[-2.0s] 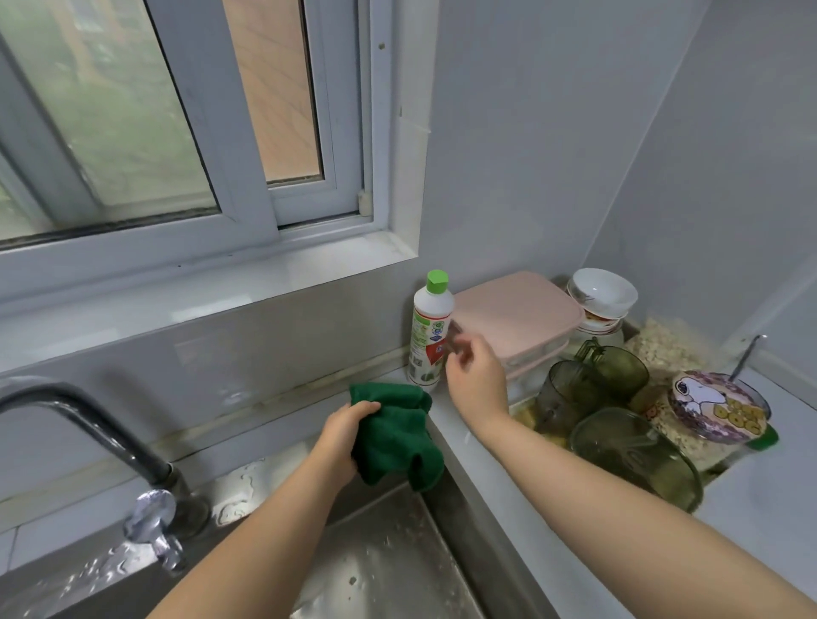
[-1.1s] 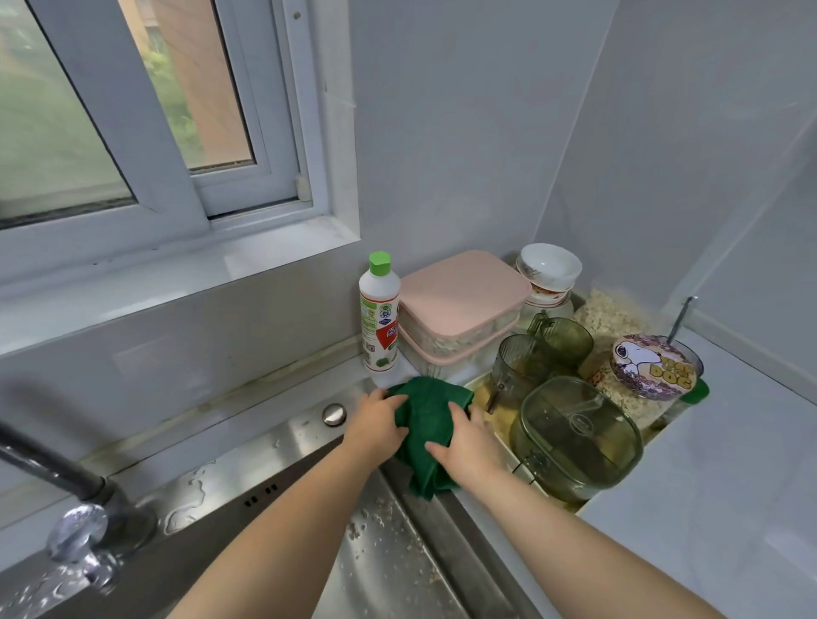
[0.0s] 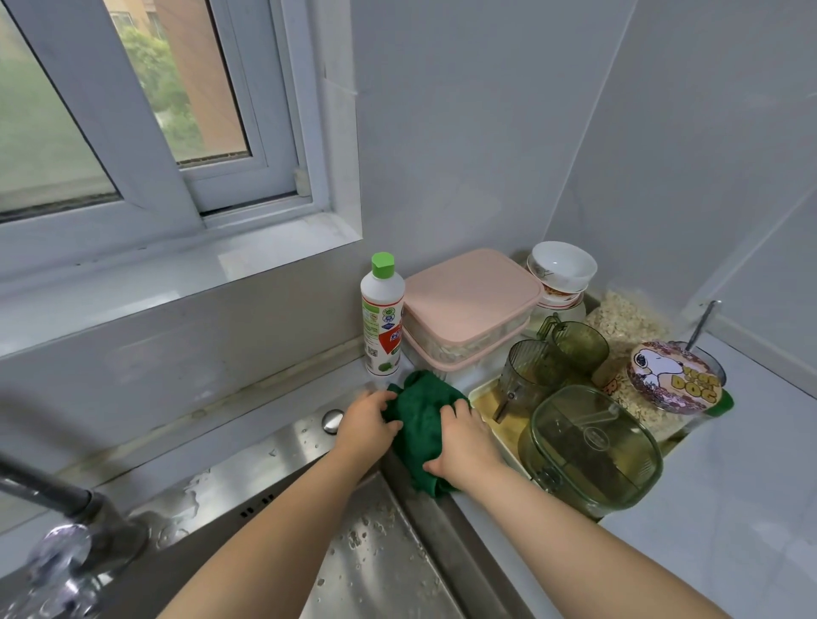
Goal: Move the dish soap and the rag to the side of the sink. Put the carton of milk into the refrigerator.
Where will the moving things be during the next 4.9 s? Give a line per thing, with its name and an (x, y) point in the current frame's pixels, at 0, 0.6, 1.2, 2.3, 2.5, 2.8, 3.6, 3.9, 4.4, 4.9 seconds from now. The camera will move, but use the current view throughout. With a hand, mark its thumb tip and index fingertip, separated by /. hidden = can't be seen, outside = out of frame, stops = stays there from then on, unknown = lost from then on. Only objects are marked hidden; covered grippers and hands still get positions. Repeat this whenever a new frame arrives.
green rag: (423, 424) (429, 418) (414, 464) hidden hidden hidden hidden hidden hidden hidden
left hand: (398, 418)/(393, 388) (407, 437)/(414, 393) (536, 457)/(531, 382) unknown
right hand: (423, 461)/(440, 410) (432, 454)/(441, 404) (566, 452)/(580, 390) unknown

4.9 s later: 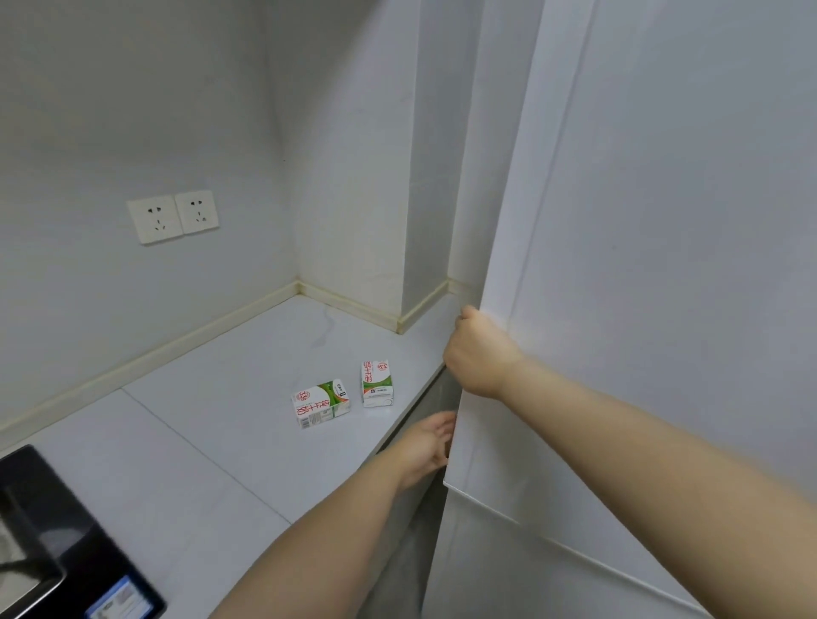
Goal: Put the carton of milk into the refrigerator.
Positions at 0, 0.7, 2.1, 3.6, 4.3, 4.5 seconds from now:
white and green milk carton: (322, 402) (322, 402) (324, 413) (321, 424) (315, 417) (313, 419)
white and green milk carton: (377, 383) (377, 383) (374, 392) (372, 420) (357, 408) (348, 414)
white refrigerator door: (664, 300) (651, 482) hidden hidden hidden hidden
left hand: (437, 463)/(461, 418) (272, 466)/(291, 444) (332, 397)/(319, 372) (327, 393)/(321, 389) (304, 408)/(303, 392) (299, 413)/(301, 397)
right hand: (464, 345)/(476, 368) (392, 472)/(405, 469) (355, 383)/(381, 379) (372, 411)/(377, 409) (342, 392)/(349, 374) (328, 402)/(336, 379)

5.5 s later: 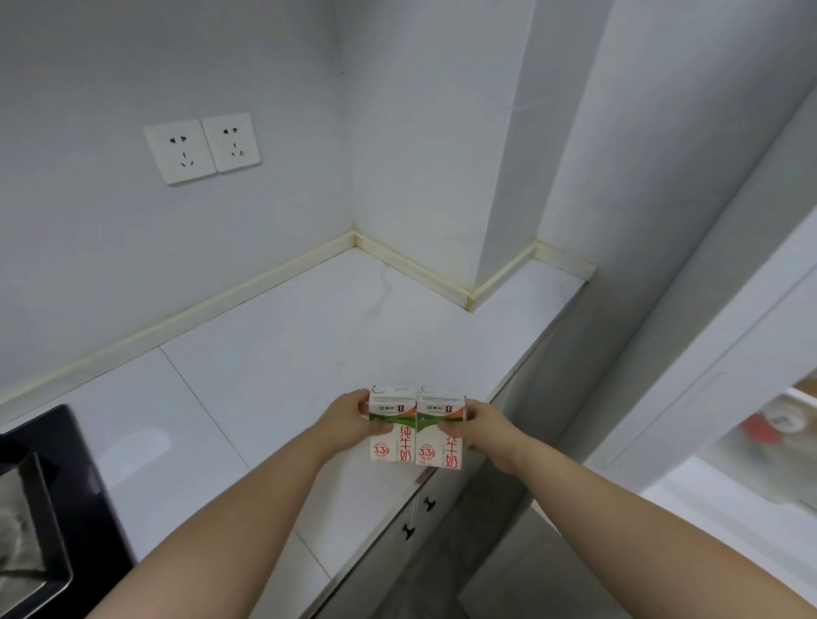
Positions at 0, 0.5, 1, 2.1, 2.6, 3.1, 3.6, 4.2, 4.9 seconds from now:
white and green milk carton: (393, 425) (442, 399) (593, 450) outside outside outside outside outside outside
white and green milk carton: (440, 430) (507, 419) (718, 506) outside outside outside outside outside outside
left hand: (388, 428)/(391, 405) (443, 371)/(455, 375) (587, 415)/(597, 407) outside outside outside outside outside outside
right hand: (438, 429)/(432, 414) (503, 400)/(492, 395) (696, 457)/(668, 452) outside outside outside outside outside outside

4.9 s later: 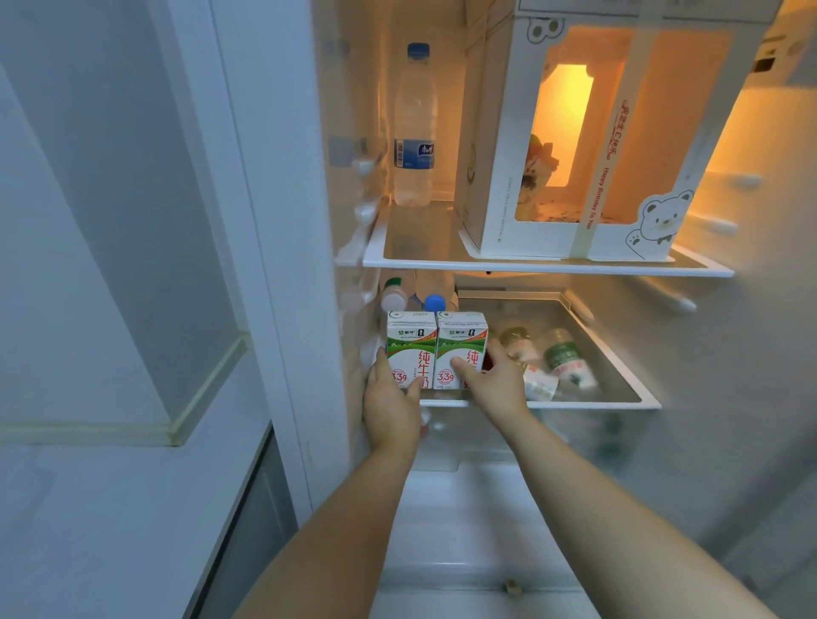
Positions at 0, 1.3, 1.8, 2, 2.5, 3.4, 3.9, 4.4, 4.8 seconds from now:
white and green milk carton: (411, 350) (415, 379) (415, 379) (415, 379) (415, 379) hidden hidden hidden hidden
white and green milk carton: (460, 350) (469, 376) (469, 376) (469, 376) (469, 376) hidden hidden hidden hidden
white refrigerator door: outside outside outside outside outside outside outside (692, 351) (578, 295)
left hand: (416, 378)/(387, 347) outside unknown
right hand: (455, 362)/(463, 343) outside unknown

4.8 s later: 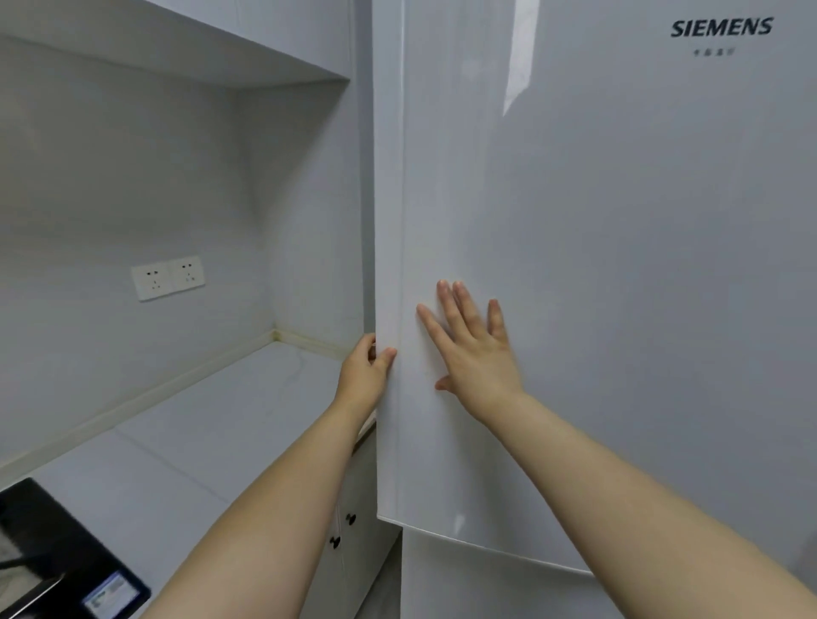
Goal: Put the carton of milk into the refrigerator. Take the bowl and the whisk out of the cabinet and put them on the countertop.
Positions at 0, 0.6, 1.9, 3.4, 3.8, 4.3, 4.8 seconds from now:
white refrigerator door: (600, 281) (582, 277) (534, 263) hidden hidden hidden hidden
left hand: (389, 343)/(391, 335) (417, 311)/(419, 306) (316, 355)/(316, 338) unknown
right hand: (448, 396)/(435, 307) (461, 351)/(452, 282) (374, 364)/(372, 331) unknown

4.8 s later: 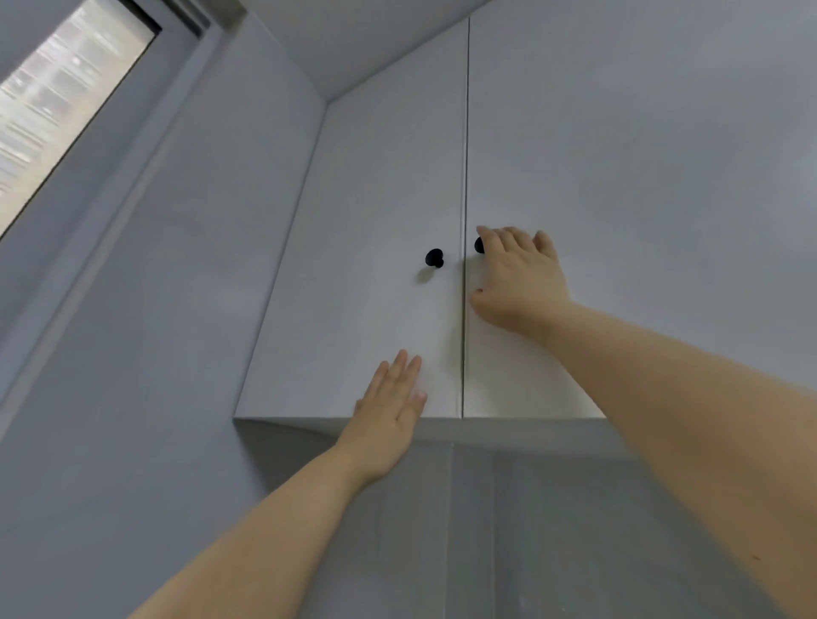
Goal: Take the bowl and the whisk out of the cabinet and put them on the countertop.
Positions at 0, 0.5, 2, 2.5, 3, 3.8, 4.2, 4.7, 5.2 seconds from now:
white cabinet door with black knob: (638, 211) (626, 211) (622, 93) (648, 69) (720, 2) outside outside stops
left hand: (419, 391)/(418, 353) (426, 386)/(429, 351) (451, 201)/(442, 243) unknown
right hand: (482, 283)/(483, 221) (459, 239)/(472, 212) (611, 318)/(614, 111) outside unknown

